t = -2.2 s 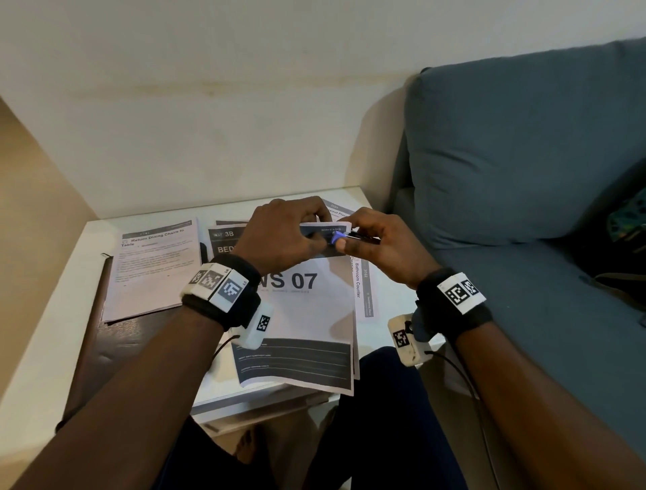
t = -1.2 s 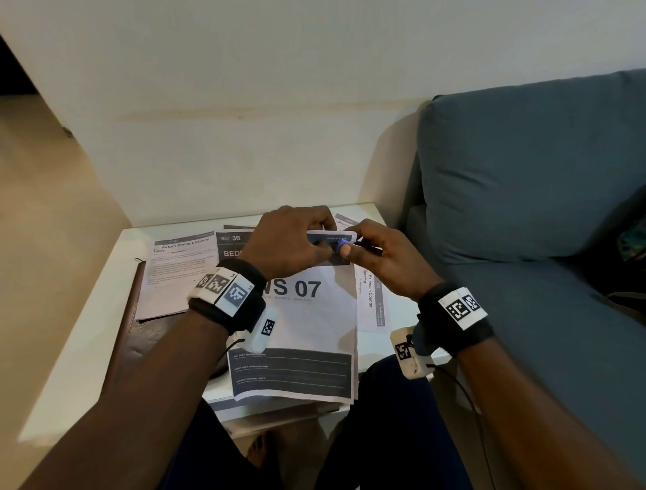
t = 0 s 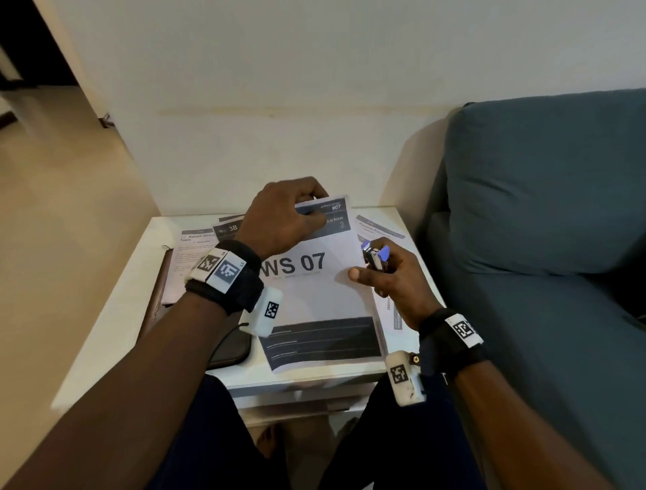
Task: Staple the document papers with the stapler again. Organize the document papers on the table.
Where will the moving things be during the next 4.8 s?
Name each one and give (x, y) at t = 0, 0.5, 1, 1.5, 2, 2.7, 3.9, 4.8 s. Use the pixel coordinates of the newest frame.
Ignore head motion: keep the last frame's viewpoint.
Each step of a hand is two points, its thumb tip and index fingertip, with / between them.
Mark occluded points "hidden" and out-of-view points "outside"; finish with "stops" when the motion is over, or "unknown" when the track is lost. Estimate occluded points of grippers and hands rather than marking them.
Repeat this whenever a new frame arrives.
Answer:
small blue and silver stapler: (376, 258) (338, 243) (291, 259) (243, 243) (245, 250) (361, 281) hidden (424, 318)
WS 07 paper packet: (311, 285) (269, 267) (225, 278) (208, 260) stops
Wipe the TV Stand Clean sheet: hidden hidden (306, 251) (306, 251) (306, 251) (306, 251) (306, 251) (316, 271)
left hand: (322, 217)/(325, 207) (226, 270)/(204, 250) (197, 290)/(192, 277) (178, 263)/(170, 253) (179, 270)/(169, 261) (286, 303)/(282, 294) (309, 291)/(309, 280) (314, 292)/(305, 280)
right hand: (352, 270)/(365, 268) (312, 253)/(313, 242) (273, 273)/(283, 272) (242, 256)/(246, 249) (237, 259)/(250, 254) (356, 288)/(365, 293) (364, 264)/(372, 270) (335, 273)/(353, 263)

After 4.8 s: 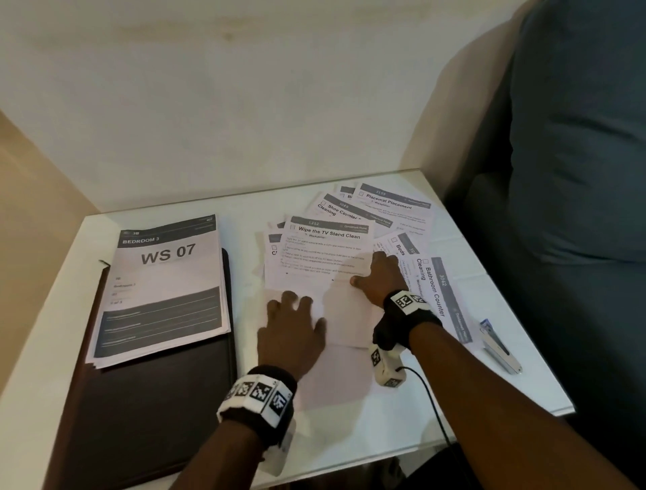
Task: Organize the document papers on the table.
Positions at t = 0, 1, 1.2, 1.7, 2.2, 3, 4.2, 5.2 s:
Wipe the TV Stand Clean sheet: (323, 278) (368, 308) (347, 338) (332, 352) (305, 359) (311, 350) hidden hidden
Wipe the Coffee Table Clean sheet: (274, 265) (274, 265) (274, 265) (274, 265) (326, 285) (371, 254) (305, 378) (305, 378)
Organize Napkins sheet: hidden hidden hidden hidden hidden hidden (313, 278) (387, 267)
left hand: (326, 320)/(310, 298) (309, 322)/(285, 295) (294, 331)/(272, 317) (283, 349)/(286, 337) (262, 357)/(266, 341) (268, 357)/(273, 339) (265, 377)/(270, 361) (264, 376)/(268, 360)
right hand: (351, 279)/(375, 260) (419, 304)/(411, 289) (394, 331)/(387, 317) (379, 345)/(369, 336) (349, 290)/(382, 273) (416, 241)/(410, 236) (357, 301)/(374, 294) (441, 231)/(438, 227)

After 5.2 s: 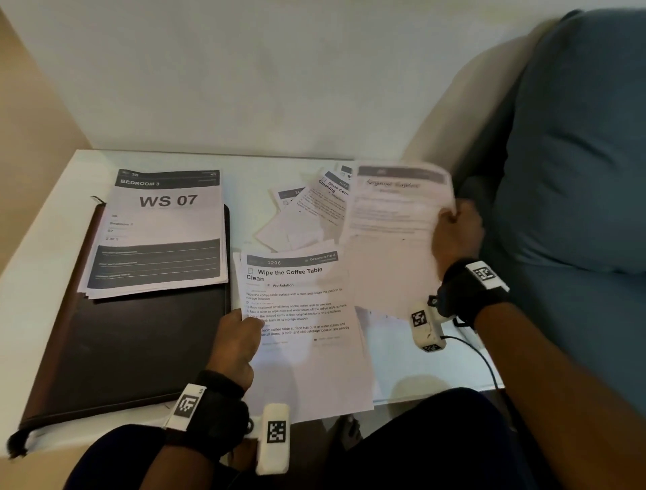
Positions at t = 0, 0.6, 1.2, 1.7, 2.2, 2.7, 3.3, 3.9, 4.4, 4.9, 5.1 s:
Wipe the Coffee Table Clean sheet: (303, 328) (280, 318) hidden hidden hidden hidden hidden hidden hidden hidden hidden
Organize Napkins sheet: (394, 237) (355, 306) (305, 315) (305, 318) (310, 316) (317, 325) (313, 318) (324, 312) (327, 339) stops
Bathroom Counter Cleaning sheet: (426, 279) (426, 279) (426, 279) (392, 288) (397, 303) (399, 340) stops
Shoe Counter Surface Cleaning sheet: (313, 210) (313, 210) (313, 210) (313, 210) (313, 210) (340, 212) (342, 204) (390, 221) (359, 262) (338, 240) (338, 240)
Replace Bottle sheet: (289, 197) (289, 197) (289, 197) (289, 197) (289, 197) (289, 197) (289, 197) (289, 197) (289, 197) (315, 208) (307, 208)
left hand: (263, 321)/(269, 308) (273, 293)/(281, 293) (271, 314)/(270, 292) (277, 310)/(277, 288) (277, 309)/(277, 289) (278, 317)/(280, 299) (276, 313)/(280, 293) (280, 307)/(284, 285) (287, 318)/(293, 301) (291, 319)/(294, 308) (286, 324)/(291, 306)
right hand: (449, 211)/(445, 208) (408, 252)/(404, 249) (428, 256)/(449, 249) (421, 283)/(424, 261) (386, 261)/(397, 228) (374, 236)/(388, 220) (396, 202)/(404, 197) (431, 259)/(430, 253) (408, 285)/(409, 284) (326, 212)/(324, 186) (309, 206)/(295, 174)

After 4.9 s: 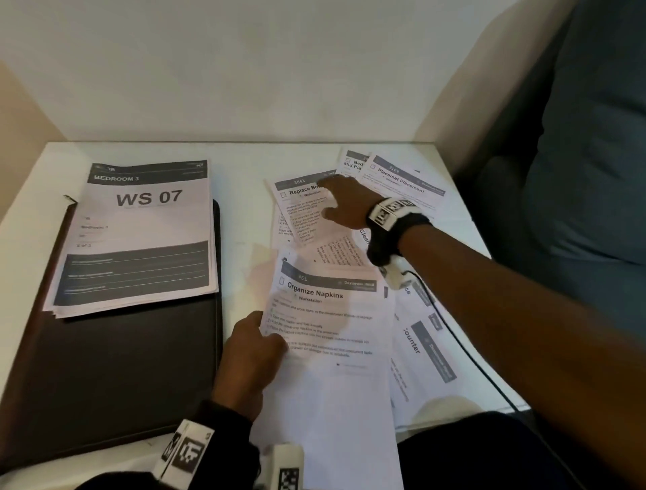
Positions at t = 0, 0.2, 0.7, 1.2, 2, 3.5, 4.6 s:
Organize Napkins sheet: (328, 364) (326, 359) (325, 357) (327, 355) (326, 350) (353, 291) (368, 292)
Replace Bottle sheet: (308, 210) (298, 208) (299, 213) (313, 208) (326, 201) stops
left hand: (285, 340)/(289, 326) (281, 343)/(286, 324) (282, 336)/(285, 321) (281, 335)/(286, 320) (282, 342)/(287, 319) (293, 303)/(277, 266) (304, 269)/(285, 251)
right hand: (324, 211)/(320, 180) (304, 203)/(287, 168) (315, 206)/(294, 175) (332, 178)/(325, 171) (399, 204)/(440, 178) (396, 306)/(394, 272) (406, 294)/(414, 270)

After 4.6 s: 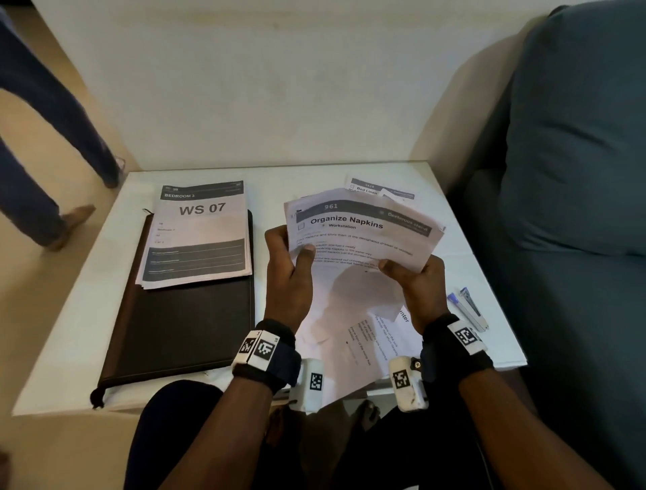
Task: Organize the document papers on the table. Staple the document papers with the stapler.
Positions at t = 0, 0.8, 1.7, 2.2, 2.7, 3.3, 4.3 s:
small blue and silver stapler: (467, 309) (467, 309) (467, 309) (467, 309) (467, 309) (474, 294) (510, 280)
Organize Napkins sheet: (353, 261) (352, 257) (352, 311) (373, 270) (367, 258) (378, 315) (387, 383)
left hand: (309, 243)/(298, 233) (308, 235)/(302, 220) (300, 252)/(300, 251) (307, 238)/(310, 234) (313, 229)/(320, 225) (357, 232)/(364, 235) (387, 264)/(401, 263)
right hand: (382, 264)/(386, 247) (378, 269)/(384, 248) (419, 234)/(409, 248) (433, 225)/(418, 233) (497, 225)/(452, 235) (468, 306)/(477, 302) (460, 252)/(450, 262)

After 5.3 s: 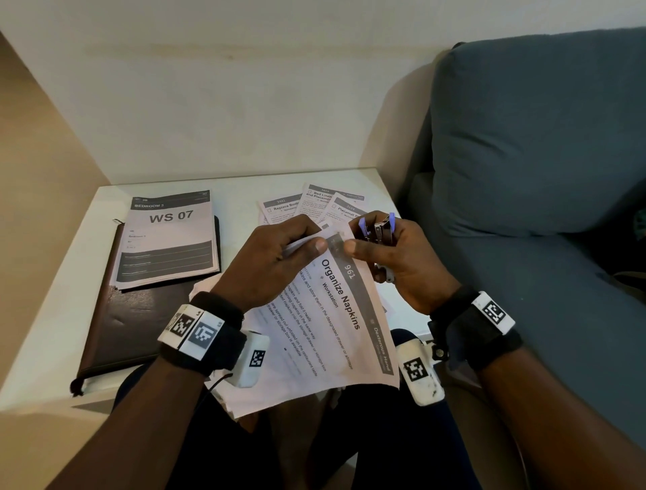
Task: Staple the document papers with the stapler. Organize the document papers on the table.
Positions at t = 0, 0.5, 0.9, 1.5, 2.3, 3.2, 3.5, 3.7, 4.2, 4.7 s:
small blue and silver stapler: (381, 242) (383, 243) (383, 243) (369, 262) (360, 245) (297, 251) (240, 223) (219, 215) (209, 214) hidden
Organize Napkins sheet: (308, 318) (312, 317) (317, 314) (315, 326) (317, 314) (214, 266) (171, 244) (164, 234) stops
left hand: (320, 238)/(317, 247) (321, 240)/(331, 227) (321, 237)/(329, 220) (340, 268)/(337, 243) (333, 255)/(328, 234) (152, 222)/(148, 219) (140, 259)/(141, 241) (135, 239)/(123, 228) (131, 238)/(122, 232) (258, 274)/(256, 268)
right hand: (353, 236)/(353, 234) (353, 245)/(358, 241) (360, 240)/(356, 235) (350, 276)/(342, 266) (356, 255)/(340, 234) (277, 265)/(273, 255) (220, 238)/(223, 234) (204, 228)/(214, 230) (206, 223)/(219, 221) (309, 225)/(306, 237)

